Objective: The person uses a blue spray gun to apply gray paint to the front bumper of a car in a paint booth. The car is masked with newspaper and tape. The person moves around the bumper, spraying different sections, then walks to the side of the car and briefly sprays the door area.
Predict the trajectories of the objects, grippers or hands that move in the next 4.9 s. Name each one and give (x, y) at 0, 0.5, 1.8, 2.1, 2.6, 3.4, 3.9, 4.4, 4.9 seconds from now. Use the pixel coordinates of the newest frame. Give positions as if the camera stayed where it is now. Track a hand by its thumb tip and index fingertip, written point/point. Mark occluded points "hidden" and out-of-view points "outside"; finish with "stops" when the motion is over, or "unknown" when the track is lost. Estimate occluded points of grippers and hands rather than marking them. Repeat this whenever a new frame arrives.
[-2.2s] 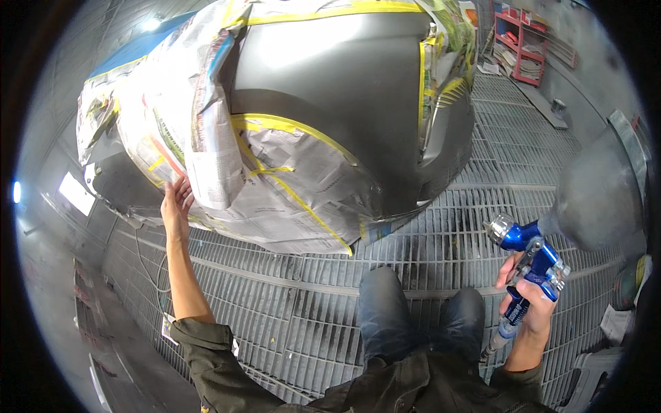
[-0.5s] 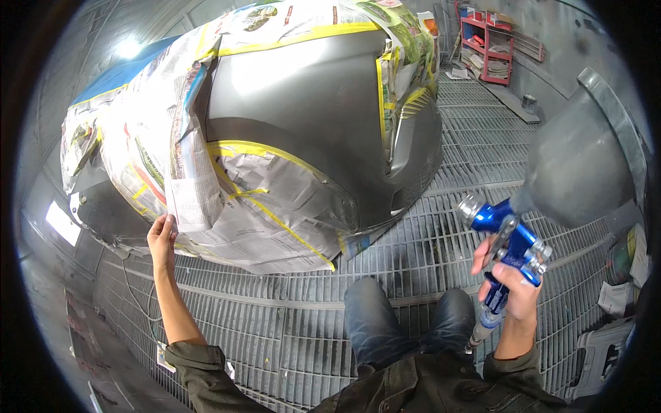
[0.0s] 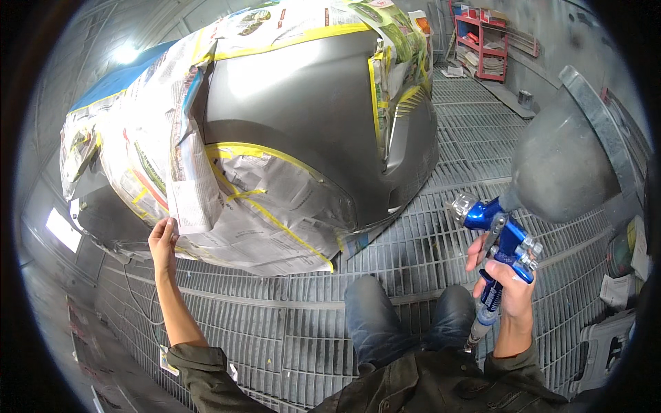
blue spray gun with gray cup: (505, 223) (497, 232) (513, 245) (564, 165) (550, 128) (540, 96) (506, 77) (477, 83) (466, 102)
gray air hose: hidden hidden (470, 404) outside outside (573, 354) (567, 255) (505, 201) (495, 206)
left hand: (169, 220)/(171, 219) (169, 222)/(171, 219) outside outside unknown
right hand: (489, 267)/(479, 242) (484, 272)/(473, 251) (501, 272)/(487, 270) (566, 192)/(540, 214) (563, 137)/(549, 156) (548, 98)/(537, 104) (513, 82)/(505, 86) (483, 92)/(476, 93) (474, 108)/(468, 109)

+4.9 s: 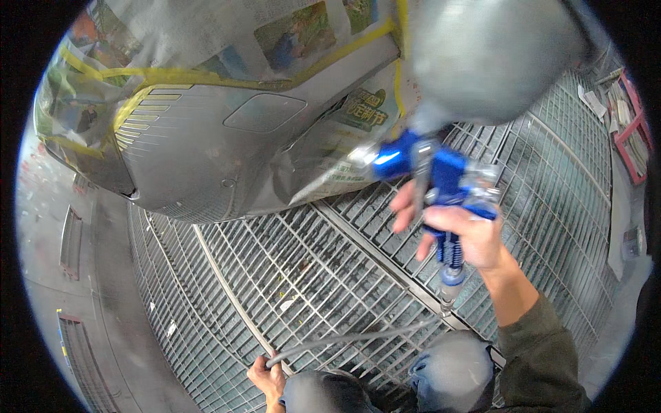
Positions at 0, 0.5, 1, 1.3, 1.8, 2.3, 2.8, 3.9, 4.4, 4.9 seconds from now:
blue spray gun with gray cup: (434, 157) (491, 84) (419, 134) (502, 101) (532, 130) (483, 60) (492, 209) (418, 262) (497, 243) (484, 258)
gray air hose: (351, 338) (346, 290) (348, 318) (343, 299) (363, 323) (363, 294) (364, 340) (345, 350) (363, 342) (381, 344)
left hand: (274, 352)/(272, 368) (284, 354)/(281, 365) (283, 354)/(280, 371) (278, 355)/(279, 364) (288, 355)/(283, 370) (291, 350)/(286, 363) (301, 354)/(293, 366) (289, 367)/(282, 380) (305, 378)/(296, 379) (316, 389)/(317, 380)
right hand: (433, 205)/(410, 184) (464, 117)/(453, 109) (413, 178)/(406, 173) (485, 141)/(479, 118) (516, 177)/(498, 156) (472, 103)/(461, 95) (474, 257)/(466, 216) (394, 305)/(386, 268) (461, 282)/(460, 249) (451, 298)/(448, 268)

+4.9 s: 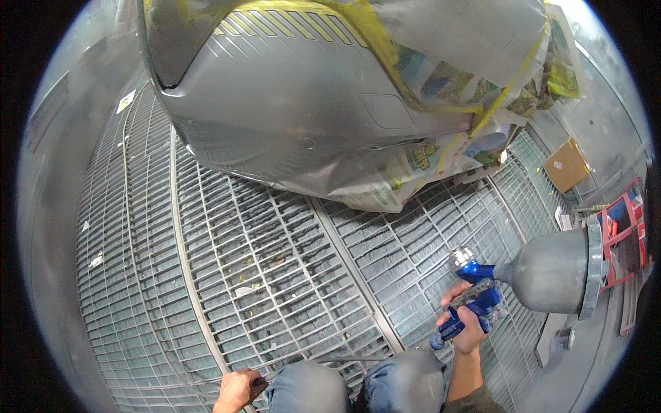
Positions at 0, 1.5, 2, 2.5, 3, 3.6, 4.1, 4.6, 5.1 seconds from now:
blue spray gun with gray cup: (490, 285) (510, 282) (516, 266) (525, 175) (633, 210) hidden hidden hidden hidden
gray air hose: (336, 358) (358, 364) (358, 351) (303, 376) outside outside outside hidden hidden
left hand: (256, 388)/(259, 379) (272, 396)/(274, 388) (286, 392)/(279, 384) (211, 400)/(206, 404) outside unknown
right hand: (461, 310)/(456, 290) (486, 304)/(482, 283) (490, 291)/(484, 268) (500, 234)/(480, 206) (621, 271)/(605, 251) unknown

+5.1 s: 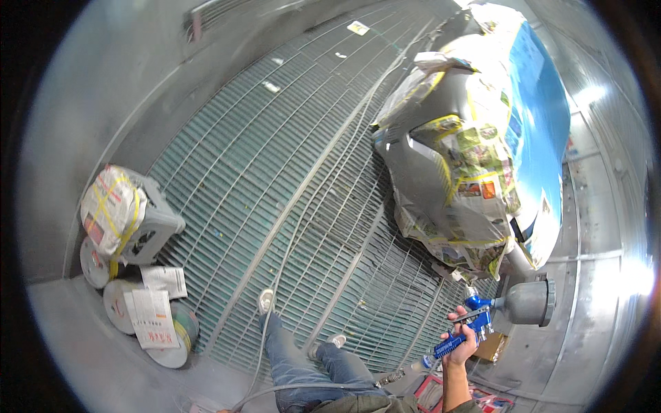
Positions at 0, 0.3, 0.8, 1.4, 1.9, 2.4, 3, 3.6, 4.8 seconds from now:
blue spray gun with gray cup: (482, 311) (494, 349) (497, 393) (521, 362) (496, 328) (498, 325) (506, 325) (504, 316) (500, 295)
gray air hose: (305, 385) (305, 370) (359, 367) (420, 355) (466, 297) (466, 297) (466, 297) (416, 324) (424, 316)
left hand: (244, 403)/(236, 405) (246, 363)/(235, 363) (324, 372)/(310, 374) (414, 356)/(403, 358) (484, 287)/(492, 285) (478, 263)/(487, 257) (485, 273)/(493, 269) (411, 325)/(408, 324) (417, 308)/(415, 313)
right hand: (467, 325)/(466, 308) (481, 355)/(483, 345) (493, 392)/(492, 388) (515, 363)/(515, 360) (492, 331)/(490, 328) (492, 327)/(493, 323) (502, 325)/(503, 321) (499, 317)/(500, 313) (495, 300)/(496, 296)

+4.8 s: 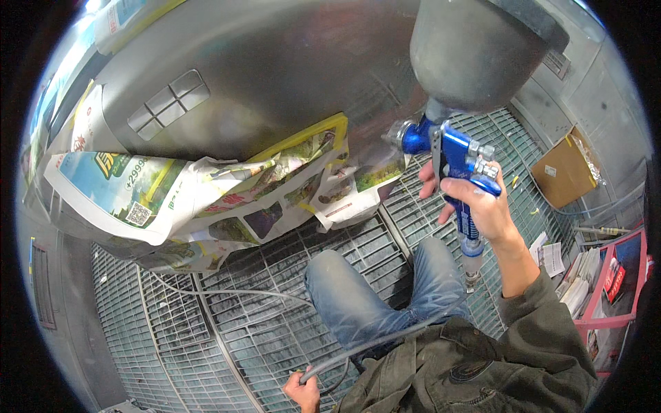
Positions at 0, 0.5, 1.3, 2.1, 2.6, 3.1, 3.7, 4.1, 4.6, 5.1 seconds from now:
blue spray gun with gray cup: (444, 139) (473, 124) (453, 106) (471, 85) (509, 39) (524, 102) (497, 54) (502, 36) (540, 153) (543, 199)
gray air hose: (372, 344) (374, 341) (390, 341) (418, 321) (440, 257) (406, 301) (438, 255) (413, 206) (418, 304) (394, 337)
left hand: (309, 369)/(307, 382) (311, 367)/(308, 379) (327, 369)/(322, 371) (349, 351)/(341, 361) (385, 323)/(378, 333) (357, 334)/(349, 333) (407, 296)/(398, 302) (408, 274)/(403, 289) (368, 323)/(367, 330) (330, 359)/(327, 372)
right hand: (448, 178)/(434, 161) (470, 161)/(457, 150) (470, 141)/(457, 136) (494, 117)/(478, 111) (511, 58)/(502, 56) (526, 123)/(515, 111) (506, 75)/(496, 74) (499, 50)/(492, 47) (537, 171)/(526, 162) (539, 218)/(527, 208)

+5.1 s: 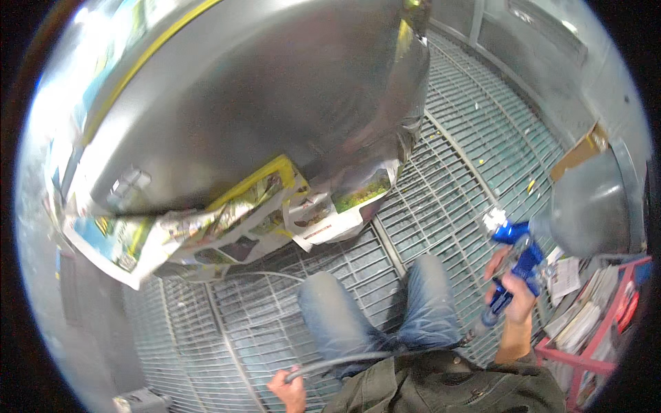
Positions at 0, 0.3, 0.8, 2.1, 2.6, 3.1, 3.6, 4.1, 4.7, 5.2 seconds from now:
blue spray gun with gray cup: (527, 246) (547, 224) (547, 210) (538, 2) outside outside outside (544, 11) (558, 21) (554, 18)
gray air hose: (367, 356) (366, 352) (376, 361) (509, 276) (541, 227) (554, 187) (527, 137) (573, 245) (575, 252) (572, 243)
left hand: (297, 370)/(293, 380) (290, 378)/(293, 377) (288, 367)/(284, 381) (487, 335)/(481, 356) (537, 268)/(523, 295) (555, 213)/(547, 240) (548, 189)/(546, 216) (545, 275)/(537, 293) (548, 285)/(540, 294) (550, 276)/(540, 285)
right hand: (514, 273)/(506, 254) (522, 261)/(518, 240) (517, 261)/(509, 244) (549, 11)/(535, 12) outside outside outside (554, 12)/(538, 14) (569, 23)/(554, 24) (563, 19)/(548, 21)

